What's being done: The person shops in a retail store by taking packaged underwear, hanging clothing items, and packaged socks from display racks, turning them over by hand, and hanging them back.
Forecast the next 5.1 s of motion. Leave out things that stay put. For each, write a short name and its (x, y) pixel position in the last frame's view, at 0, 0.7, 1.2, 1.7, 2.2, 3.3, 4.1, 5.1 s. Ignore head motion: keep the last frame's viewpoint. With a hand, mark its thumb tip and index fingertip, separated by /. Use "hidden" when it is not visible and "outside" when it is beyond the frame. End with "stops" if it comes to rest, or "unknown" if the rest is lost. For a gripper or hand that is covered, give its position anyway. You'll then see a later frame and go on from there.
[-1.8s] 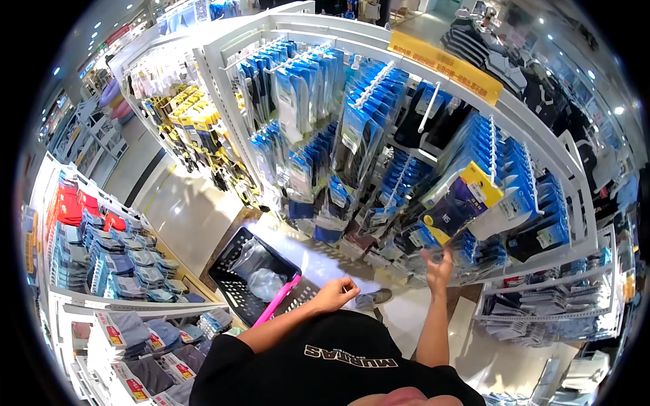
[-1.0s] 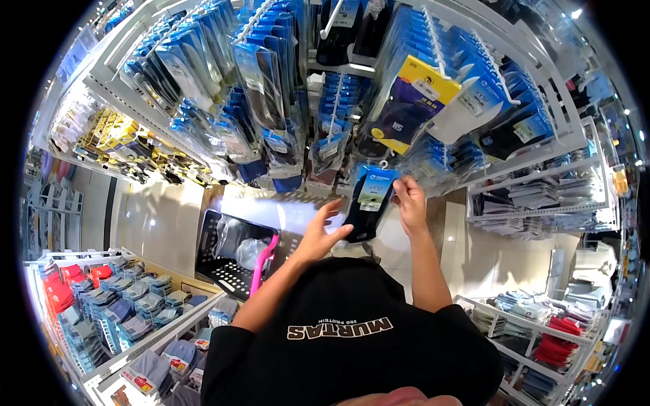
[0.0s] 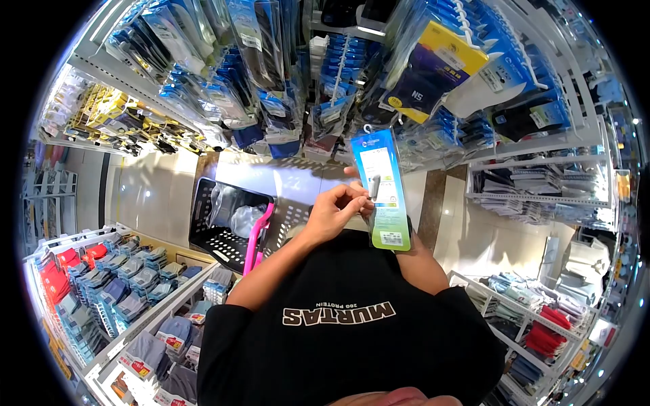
black shopping basket with pink handle: (231, 225) (227, 223) (224, 224) (205, 223) (195, 222) (193, 224) (193, 224) (170, 229)
black socks in blue pack: (382, 189) (403, 162) (385, 145) (341, 139) stops
black socks in blue pack: (330, 116) (330, 116) (330, 116) (330, 116) (332, 116) (351, 165) (355, 145) (334, 116)
left hand: (363, 199)/(363, 201) (263, 205)/(261, 204) (260, 229)/(252, 226) (231, 220)/(226, 219) (200, 208)/(193, 209) (343, 205)/(337, 191) (311, 214)/(309, 212) (187, 216)/(179, 214)
right hand: (381, 180)/(352, 171) (421, 147)/(423, 153) (409, 139)/(412, 145) (370, 151)/(374, 150) (334, 114)/(352, 101) (369, 159)/(357, 162) (364, 135)/(373, 148) (308, 167)/(314, 160)

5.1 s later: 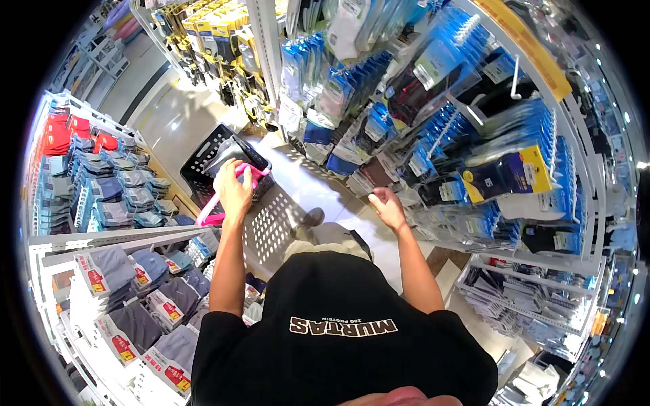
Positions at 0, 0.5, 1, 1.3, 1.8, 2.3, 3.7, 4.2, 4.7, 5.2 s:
black shopping basket with pink handle: (225, 171) (219, 156) (217, 147) (214, 153) stops
black socks in blue and green pack: (373, 129) (371, 125) (363, 147) (336, 159) (336, 163) (348, 172) (375, 143) (375, 122) stops
dark socks in blue and green pack: (421, 81) (421, 81) (421, 81) (421, 81) (421, 81) (421, 81) (421, 81) (421, 81) (426, 81) (365, 117)
left hand: (248, 170)/(240, 163) (238, 164)/(226, 154) (221, 150)/(211, 139) (281, 148)/(277, 136) (331, 170)/(333, 164) (328, 176)/(334, 180) (164, 101)/(263, 114) (300, 131)/(305, 130) (314, 157)/(317, 164) (311, 137)/(316, 124)
right hand: (372, 195)/(376, 191) (374, 137)/(379, 138) (375, 155)/(377, 157) (362, 152)/(358, 153) (349, 156)/(342, 156) (354, 163)/(335, 166) (385, 150)/(387, 154) (388, 152)/(395, 152) (421, 98)/(428, 103) (376, 129)/(380, 136)

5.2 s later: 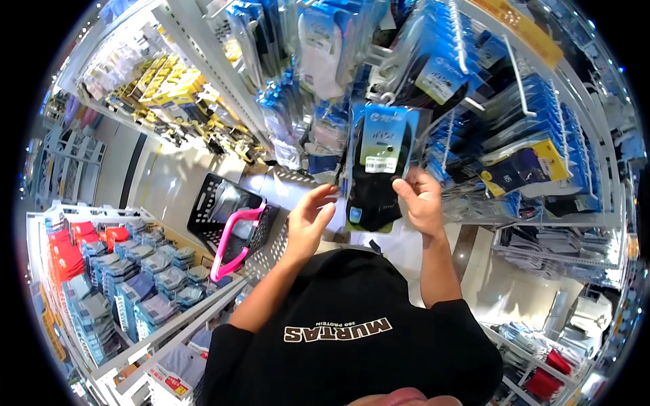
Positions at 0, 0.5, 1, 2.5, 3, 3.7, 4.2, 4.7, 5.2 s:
dark socks in blue and green pack: (379, 167) (349, 194) (378, 206) (422, 105) stops
pale socks in blue and green pack: (328, 132) (328, 132) (328, 132) (328, 132) (326, 128) (328, 197) (355, 191) (339, 184) (333, 141)
left hand: (333, 207)/(331, 187) (336, 206)/(339, 205) (367, 237)/(370, 229) (331, 225)/(333, 226) (323, 228)/(325, 228) (313, 210)/(314, 199) (350, 218)/(349, 204) (315, 216)/(307, 234) (294, 211)/(291, 228)
right hand: (396, 181)/(401, 186) (385, 183)/(379, 172) (377, 190)/(351, 187) (357, 193)/(366, 174) (331, 141)/(339, 133) (348, 173)/(347, 178) (351, 183)/(334, 184) (355, 168)/(353, 174) (341, 147)/(345, 150)

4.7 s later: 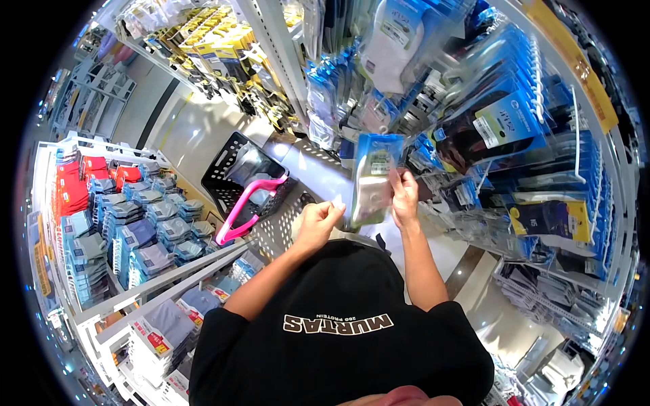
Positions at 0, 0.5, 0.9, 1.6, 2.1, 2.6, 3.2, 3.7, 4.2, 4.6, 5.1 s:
black shopping basket with pink handle: (245, 179) (245, 179) (245, 179) (245, 179) (227, 164) (217, 159) stops
pale socks in blue and green pack: (373, 181) (376, 134) (366, 113) (366, 113) (366, 113) (366, 113) (366, 113) (366, 113) (366, 113) (366, 113) hidden
white socks in blue and green pack: (391, 46) (391, 46) (391, 46) (383, 38) (353, 64) (280, 131) (272, 122) (326, 108) (363, 36) (320, 16) (320, 16)
left hand: (342, 207)/(329, 224) (321, 197)/(313, 213) (312, 184)/(304, 197) (289, 179)/(284, 185) (265, 157)/(265, 162) (274, 135)/(283, 139) (269, 167)/(278, 149) (285, 169)/(288, 171) (281, 172)/(284, 175) (275, 171)/(278, 174) (265, 169)/(268, 172)
right hand: (394, 169)/(390, 175) (383, 143)/(386, 146) (387, 140)/(402, 133) (378, 58)/(383, 66) (368, 89)/(374, 85) (307, 146)/(309, 143) (312, 128)/(295, 123) (375, 121)/(377, 116) (416, 56)/(427, 59) (351, 74)/(367, 68) (303, 36)/(317, 37)

